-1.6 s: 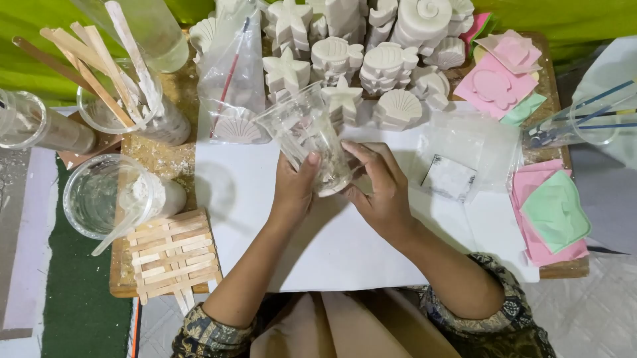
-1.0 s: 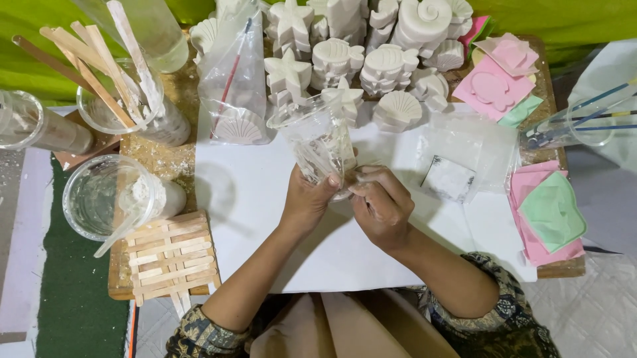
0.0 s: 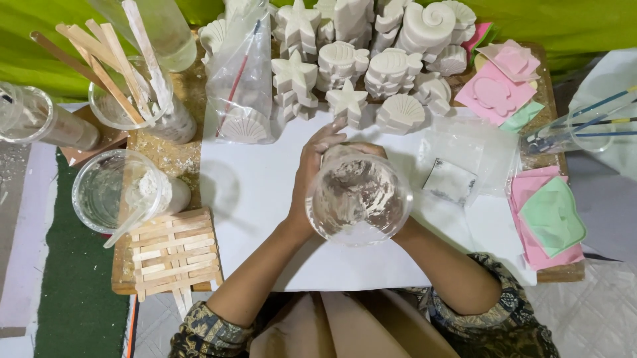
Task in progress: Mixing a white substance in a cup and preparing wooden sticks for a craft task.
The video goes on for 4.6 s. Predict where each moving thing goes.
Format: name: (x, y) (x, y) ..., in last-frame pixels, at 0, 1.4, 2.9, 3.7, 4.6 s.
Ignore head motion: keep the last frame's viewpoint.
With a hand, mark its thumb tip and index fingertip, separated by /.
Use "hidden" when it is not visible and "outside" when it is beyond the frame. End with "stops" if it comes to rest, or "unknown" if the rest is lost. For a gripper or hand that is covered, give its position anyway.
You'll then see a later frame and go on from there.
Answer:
clear plastic cup with plaster residue: (356, 191) (371, 191) (297, 111) (300, 81) (300, 135)
clear plastic spoon: (130, 220) (130, 220) hidden (104, 186) (273, 162)
left hand: (334, 161)/(330, 148) (367, 178)/(343, 143) (311, 149)/(265, 124) (305, 140)/(260, 116) (303, 145)/(263, 115)
right hand: (335, 180)/(351, 151) (365, 163)/(376, 118) (113, 213)/(112, 209) (108, 186)/(105, 185) (293, 168)/(277, 164)

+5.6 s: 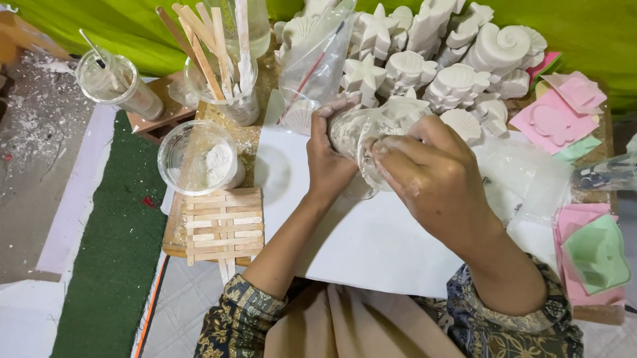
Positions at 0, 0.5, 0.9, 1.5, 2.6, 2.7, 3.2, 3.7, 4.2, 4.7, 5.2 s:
clear plastic cup with plaster residue: (376, 139) (372, 145) (354, 153) (351, 164) (355, 162) (354, 160) (354, 138) (355, 147) (359, 164) (355, 171) (364, 159)
clear plastic spoon: hidden hidden (356, 160) (347, 162) (354, 168) (354, 165) (379, 142) (375, 148) (363, 165) (375, 170) (372, 160)
left hand: (379, 140)/(348, 105) (318, 115)/(354, 105) (324, 110)/(350, 114) (321, 110)/(350, 120) (327, 112)/(354, 120) (326, 112)/(350, 120) (333, 116)/(351, 126) (338, 120)/(350, 135) (343, 121)/(348, 142) (343, 123)/(346, 140) (330, 120)/(349, 122)
right hand: (374, 142)/(385, 159) (383, 143)/(386, 144) (374, 171)/(362, 160) (390, 161)/(359, 164) (377, 178)/(362, 167) (379, 180)/(369, 170) (398, 156)/(399, 163) (394, 161)/(391, 162) (395, 168)/(379, 168) (403, 194)/(383, 181) (394, 154)/(393, 168)

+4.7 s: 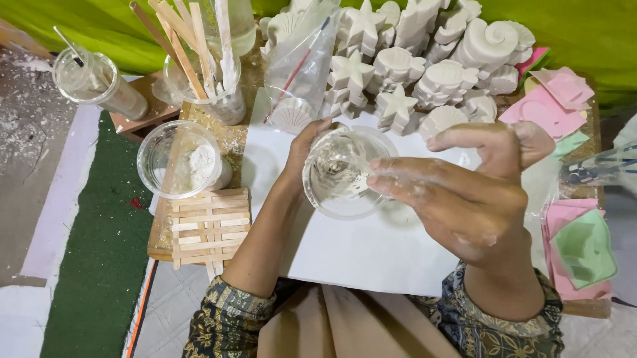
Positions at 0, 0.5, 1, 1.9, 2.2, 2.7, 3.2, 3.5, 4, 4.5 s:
clear plastic cup with plaster residue: (344, 169) (354, 157) (355, 147) (346, 157) (346, 157) (345, 156) (330, 154) (330, 156) (333, 160) (338, 157)
clear plastic spoon: (360, 169) (358, 158) (364, 148) (352, 155) (349, 157) (346, 152) (342, 163) (335, 149) (331, 155) (335, 148)
left hand: (332, 120)/(335, 137) (319, 117)/(338, 119) (312, 116)/(330, 114) (298, 114)/(322, 118) (298, 116)/(319, 116) (290, 104)/(324, 104) (289, 105)/(307, 101) (295, 103)/(323, 106) (301, 103)/(332, 117) (309, 108)/(332, 117)
right hand: (388, 193)/(369, 180) (382, 152)/(380, 166) (388, 146)/(377, 154) (370, 160)/(374, 163) (365, 163)/(365, 160) (374, 162)/(358, 156) (364, 163)/(365, 167) (355, 155)/(342, 154) (358, 155)/(335, 156) (354, 150)/(342, 147)

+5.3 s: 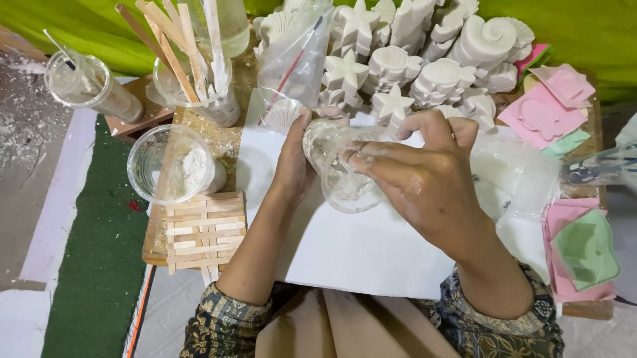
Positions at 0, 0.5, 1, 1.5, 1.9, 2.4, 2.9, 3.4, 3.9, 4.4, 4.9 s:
clear plastic cup with plaster residue: (344, 162) (333, 154) (332, 156) (326, 164) (336, 155) (330, 147) (335, 148) (335, 141) (325, 140) (313, 122) (297, 142)
clear plastic spoon: (339, 155) (338, 150) (326, 158) (327, 160) (340, 157) (331, 146) (325, 151) (340, 149) (349, 135) (342, 145) (355, 44)
left hand: (309, 109)/(338, 113) (295, 109)/(321, 99) (287, 104)/(311, 103) (291, 113)/(307, 108) (296, 110)/(322, 105) (280, 123)/(299, 105) (273, 112)/(307, 104) (284, 109)/(305, 107) (280, 107)/(297, 106) (268, 101)/(286, 90) (255, 106)/(280, 92)
right hand: (356, 160)/(348, 160) (357, 161)/(349, 151) (354, 177)/(336, 175) (354, 171)/(336, 175) (366, 161)/(353, 159) (354, 159)/(349, 156) (345, 168)/(347, 163) (367, 151)/(361, 154) (377, 147)/(363, 140) (373, 158)/(357, 158) (413, 66)/(407, 49)

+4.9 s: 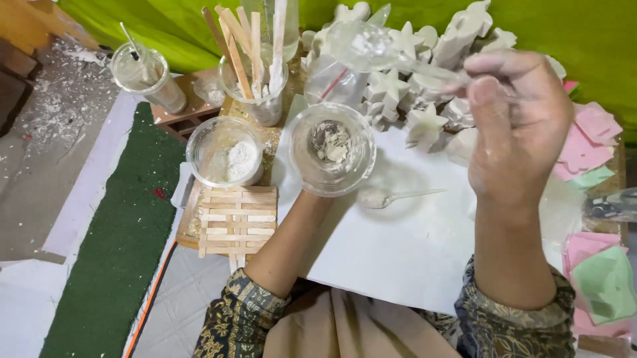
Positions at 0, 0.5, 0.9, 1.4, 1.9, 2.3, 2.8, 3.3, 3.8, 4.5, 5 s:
clear plastic cup with plaster residue: (332, 148) (352, 117) (315, 115) (377, 93) (335, 62) (308, 29) (286, 22) (296, 28) (291, 54) (241, 46) (232, 41)
clear plastic spoon: (413, 64) (308, 130) (246, 170) stops
bunch of wooden craft sticks: (238, 52) (238, 52) (238, 52) (238, 52) (238, 52) (238, 52) (240, 47) (245, 44) (214, 26) (185, 18) (181, 18)
left hand: (299, 111)/(322, 100) (287, 116)/(308, 108) (318, 122)/(342, 116) (339, 145)/(358, 138) (146, 59)/(120, 36) (261, 44)/(242, 27) (258, 49)/(230, 11) (272, 61)/(258, 32) (230, 12)/(244, 12) (201, 6)/outside (198, 10)/(216, 11)
right hand: (476, 84)/(465, 71) (268, 159)/(257, 171) (332, 166)/(364, 56) (341, 151)/(401, 88) (330, 106)/(363, 35) (303, 68)/(314, 37) (285, 53)/(289, 30) (304, 73)/(334, 14) (305, 95)/(317, 41) (256, 69)/(249, 10) (247, 75)/outside

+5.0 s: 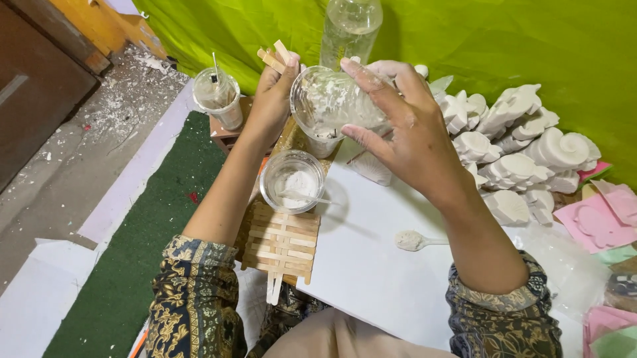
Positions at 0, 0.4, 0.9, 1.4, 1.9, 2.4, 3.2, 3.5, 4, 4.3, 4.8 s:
clear plastic cup with plaster residue: (340, 102) (336, 97) (340, 104) (346, 99) (350, 99) (353, 111) (404, 108) (441, 140) (385, 218) (379, 231) (382, 232)
bunch of wooden craft sticks: (282, 66) (279, 63) (283, 68) (271, 67) (287, 66) (295, 65) (301, 74) (310, 75) (316, 80) (300, 71) (321, 82)
left hand: (295, 60)/(305, 61) (298, 62)/(308, 72) (297, 66)/(305, 68) (284, 63)/(291, 60) (308, 73)/(303, 54) (309, 67)/(311, 59) (317, 81)/(318, 73) (326, 85)/(326, 73) (326, 88)/(333, 76) (314, 78)/(328, 70) (329, 90)/(329, 101)
right hand: (343, 128)/(348, 66) (346, 135)/(351, 78) (356, 133)/(364, 83) (364, 130)/(372, 87) (369, 133)/(376, 90) (378, 138)/(387, 100) (431, 157)/(428, 114) (438, 201)/(426, 181) (368, 251)/(381, 210) (360, 265)/(373, 220) (361, 263)/(374, 220)

